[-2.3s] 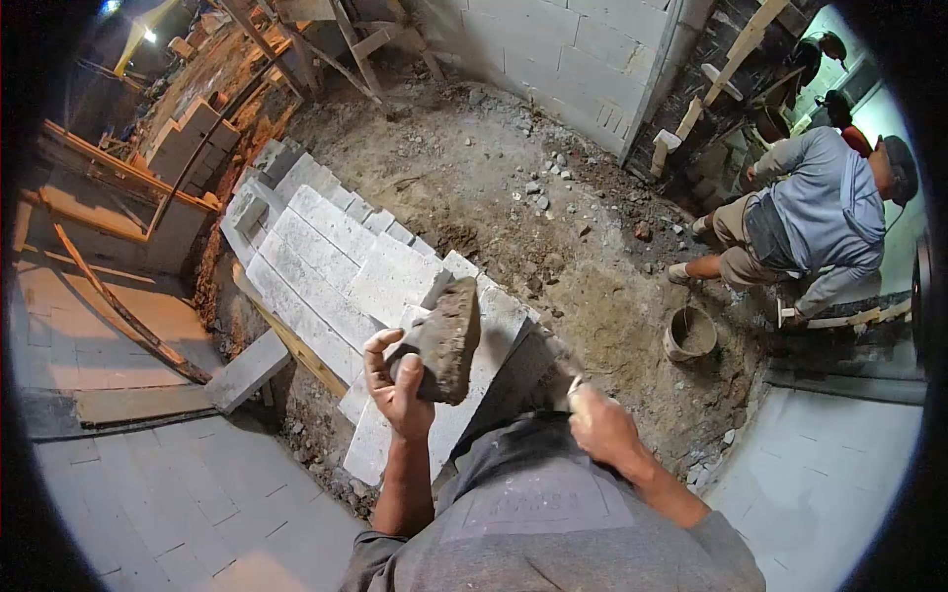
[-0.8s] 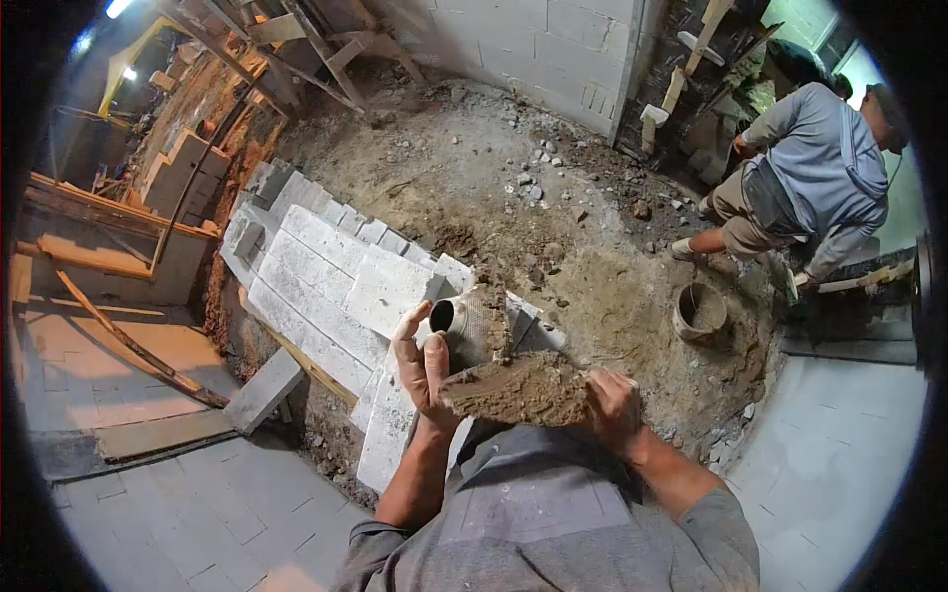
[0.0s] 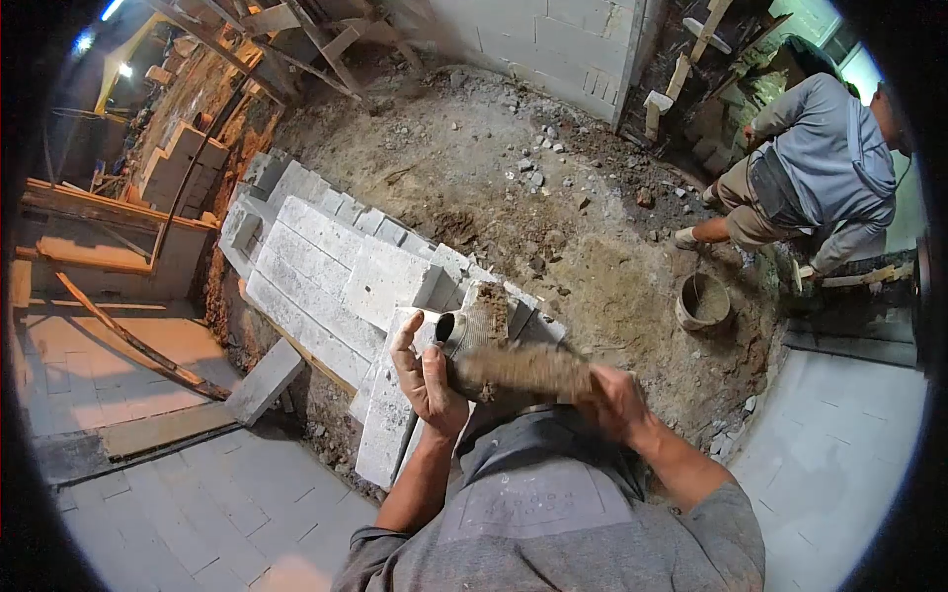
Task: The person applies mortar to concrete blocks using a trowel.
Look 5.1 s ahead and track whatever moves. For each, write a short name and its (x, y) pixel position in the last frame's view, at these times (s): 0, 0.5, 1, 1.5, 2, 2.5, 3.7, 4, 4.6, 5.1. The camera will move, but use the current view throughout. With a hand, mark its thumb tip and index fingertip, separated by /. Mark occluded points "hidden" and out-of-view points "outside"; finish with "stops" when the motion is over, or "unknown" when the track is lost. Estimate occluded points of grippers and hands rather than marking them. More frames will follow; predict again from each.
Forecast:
muddy gray slip-on shoe: (478, 329) (475, 355) (470, 348) (472, 350) (477, 346) (475, 344) (478, 345) (458, 349) stops
trowel with pale handle: (536, 370) (530, 351) (582, 286) (554, 335) (566, 308) (598, 351) (560, 308) (578, 315) (568, 355) (556, 324)
left hand: (429, 352)/(415, 318) (424, 360)/(411, 328) (429, 369)/(404, 339) (429, 351)/(425, 328) (433, 342)/(435, 324) (441, 346)/(434, 317) (456, 379)/(440, 374) (418, 361)/(410, 351) (424, 347)/(407, 334) (429, 349)/(415, 338)
right hand: (581, 396)/(584, 374) (580, 379)/(580, 359) (576, 325)/(590, 322) (557, 348)/(556, 358) (558, 349)/(570, 339) (590, 392)/(596, 377) (572, 351)/(584, 342) (562, 333)/(561, 341) (567, 369)/(558, 388) (554, 337)/(560, 352)

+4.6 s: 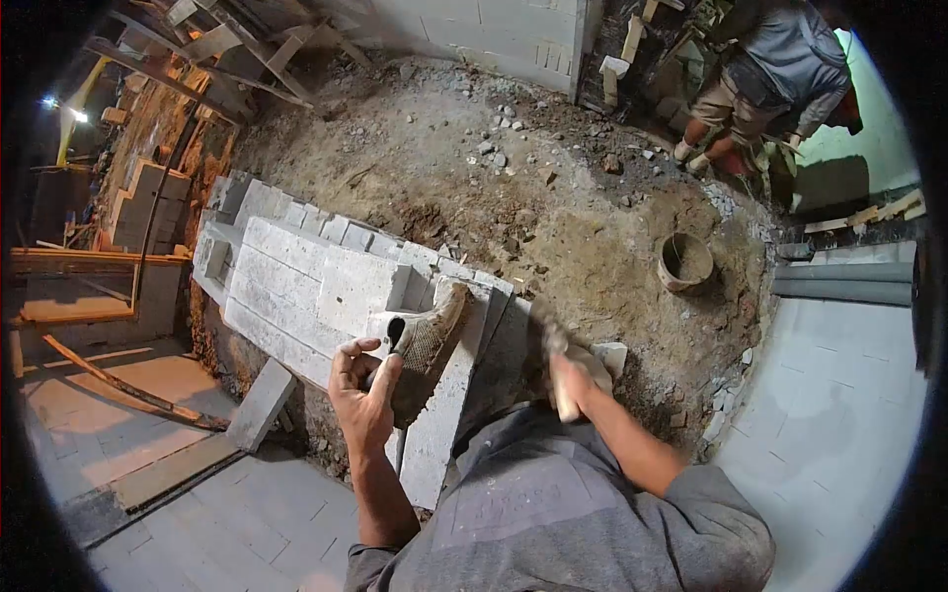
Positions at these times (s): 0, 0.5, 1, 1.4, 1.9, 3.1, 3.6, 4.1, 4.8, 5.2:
muddy gray slip-on shoe: (425, 351) (431, 350) (437, 345) (434, 350) (439, 341) (433, 345) (438, 346) (440, 345) (442, 344) (449, 349)
trowel with pale handle: (551, 337) (535, 306) (553, 276) (541, 320) (528, 318) (543, 293) (536, 322) (525, 289) (550, 291) (527, 320)
left hand: (393, 358)/(374, 347) (398, 359)/(383, 349) (402, 358)/(387, 348) (409, 376)/(402, 383) (389, 355)/(387, 373) (385, 361)/(386, 373) (393, 360)/(392, 376) (395, 367)/(394, 380) (394, 365)/(397, 378) (394, 382)/(419, 366)
right hand: (552, 352)/(545, 372) (535, 320)/(543, 334) (539, 323)/(552, 315) (546, 363)/(558, 351) (543, 365)/(561, 359) (568, 338)/(573, 333) (539, 369)/(543, 359) (555, 345)/(566, 333) (556, 345)/(568, 334) (540, 367)/(553, 359)

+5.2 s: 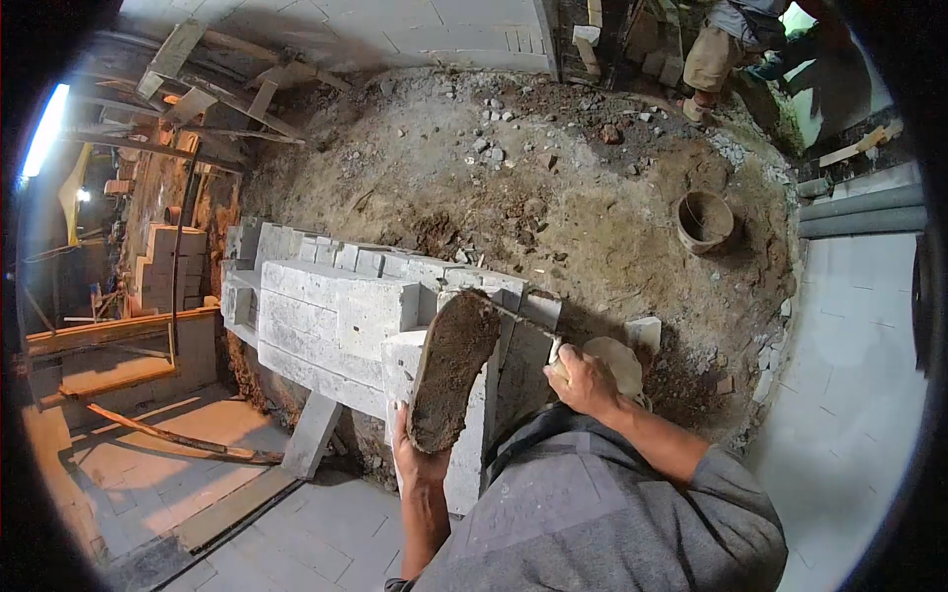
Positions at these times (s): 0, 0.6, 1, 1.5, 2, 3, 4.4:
muddy gray slip-on shoe: (452, 367) (449, 370) (446, 368) (448, 368) (446, 368) (444, 362) (454, 341)
trowel with pale handle: (530, 323) (579, 288) (573, 347) (555, 298) (601, 327) (592, 305) (543, 298)
left hand: (403, 406)/(425, 387) (400, 411)/(423, 390) (397, 408)/(423, 388) (398, 404)/(422, 384) (396, 404)/(422, 384) (390, 393)/(419, 375) (400, 377)/(425, 358)
right hand: (550, 369)/(563, 359) (582, 336)/(591, 325) (577, 391)/(578, 375) (547, 300)/(552, 311) (591, 364)/(599, 366) (609, 360)/(613, 337) (554, 327)/(556, 330)

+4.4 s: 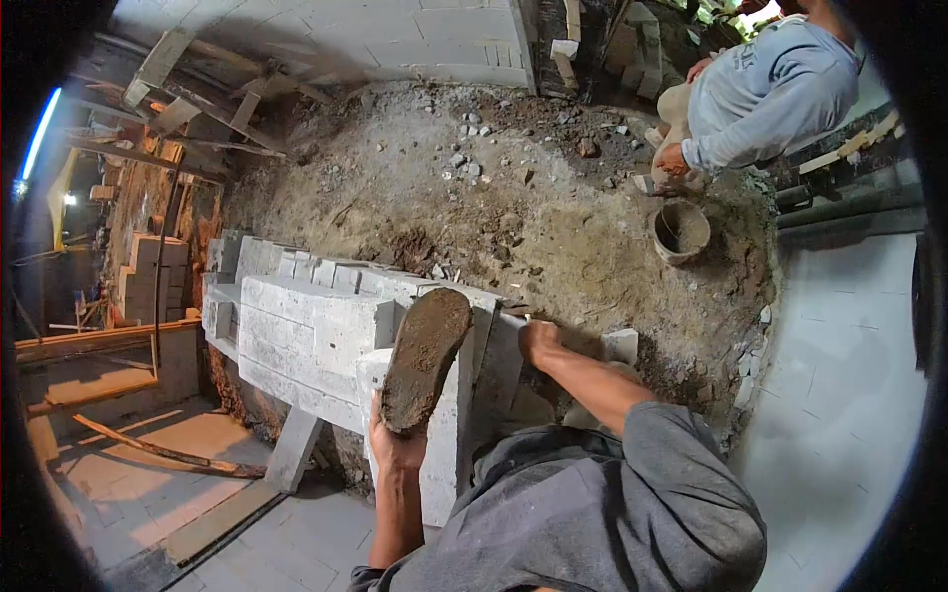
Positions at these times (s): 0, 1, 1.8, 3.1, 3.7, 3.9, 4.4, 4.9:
muddy gray slip-on shoe: (424, 360) (422, 364) (421, 384) (418, 388) (406, 371) (405, 362) (400, 365) (396, 363)
trowel with pale handle: (515, 314) (448, 408) (494, 307) (508, 322) (509, 382) (517, 338) (464, 391) (482, 353)
left hand: (372, 395)/(396, 376) (379, 414)/(403, 392) (377, 424)/(397, 405) (375, 400)/(390, 383) (371, 365)/(389, 358) (369, 355)/(385, 348) (360, 369)/(384, 353) (387, 372)/(399, 362)
right hand: (527, 343)/(529, 345) (502, 411)/(510, 399) (527, 351)/(532, 343) (553, 370)/(563, 354) (572, 352)/(567, 343) (575, 330)/(574, 317) (524, 400)/(527, 378) (535, 369)/(535, 346)

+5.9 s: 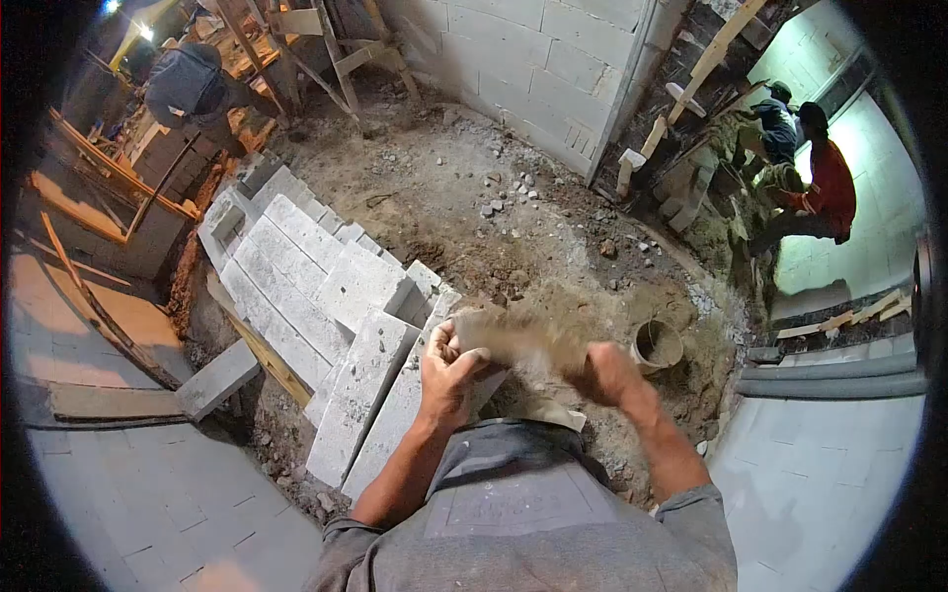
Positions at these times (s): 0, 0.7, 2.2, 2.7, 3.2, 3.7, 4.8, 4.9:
muddy gray slip-on shoe: (467, 326) (461, 329) (436, 373) (417, 375) (412, 381) (409, 380) (414, 377) (417, 376)
trowel with pale handle: (533, 339) (555, 370) (521, 351) (502, 354) (490, 341) (489, 322) (519, 347) (513, 367)
left hand: (476, 349)/(467, 321) (466, 360)/(452, 324) (421, 429)/(425, 390) (392, 422)/(397, 393) (392, 415)/(385, 406) (379, 417)/(381, 404) (382, 415)/(385, 403) (385, 412)/(387, 400)
right hand: (568, 379)/(580, 360) (600, 372)/(598, 352) (550, 380)/(557, 374) (545, 374)/(554, 369) (529, 365)/(538, 360) (522, 358)/(538, 355) (522, 343)/(514, 355) (516, 357)/(509, 370)

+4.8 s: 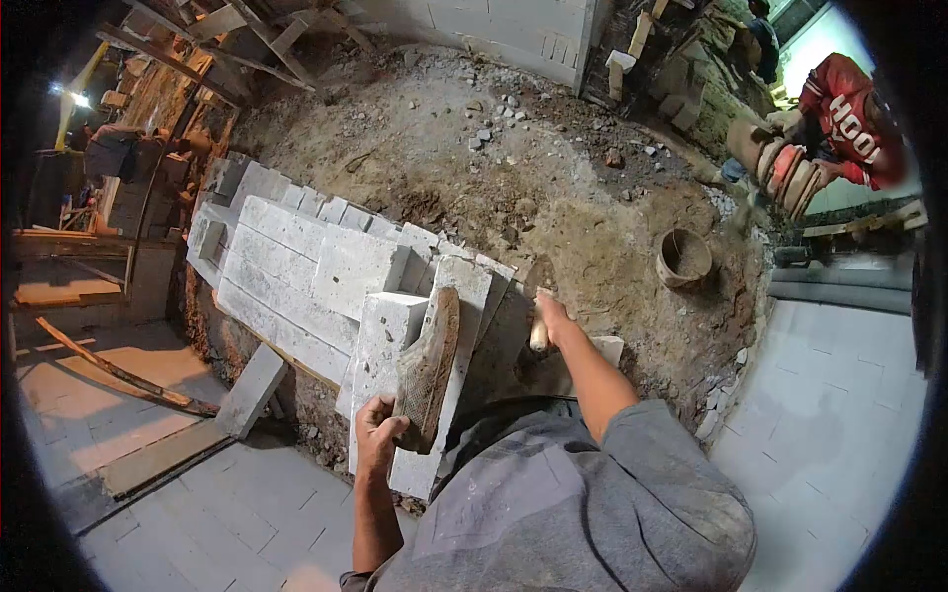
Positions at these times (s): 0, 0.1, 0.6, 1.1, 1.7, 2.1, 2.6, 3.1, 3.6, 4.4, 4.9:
muddy gray slip-on shoe: (427, 370) (430, 367) (437, 360) (436, 328) (456, 318) (455, 318) (453, 315) (455, 314) (462, 310) (423, 306) (424, 318)
trowel with pale handle: (539, 292) (536, 317) (557, 274) (562, 298) (530, 281) (495, 280) (526, 258) (582, 246) (541, 331) (562, 287) (513, 267)
left hand: (401, 420)/(401, 405) (404, 416)/(404, 402) (415, 411)/(414, 399) (425, 393)/(421, 375) (447, 383)/(455, 361) (449, 377)/(455, 354) (446, 373)/(454, 350) (456, 371)/(458, 351) (461, 353)/(452, 333) (433, 312)/(442, 318) (456, 323)/(466, 323)
right hand: (541, 287)/(536, 302) (537, 305)/(533, 320) (549, 319)/(558, 314) (572, 353)/(578, 338) (574, 333)/(577, 313) (562, 301)/(569, 285) (557, 292)/(571, 277) (566, 271)/(574, 278) (549, 335)/(541, 355) (561, 326)/(573, 311) (570, 298)/(570, 288)

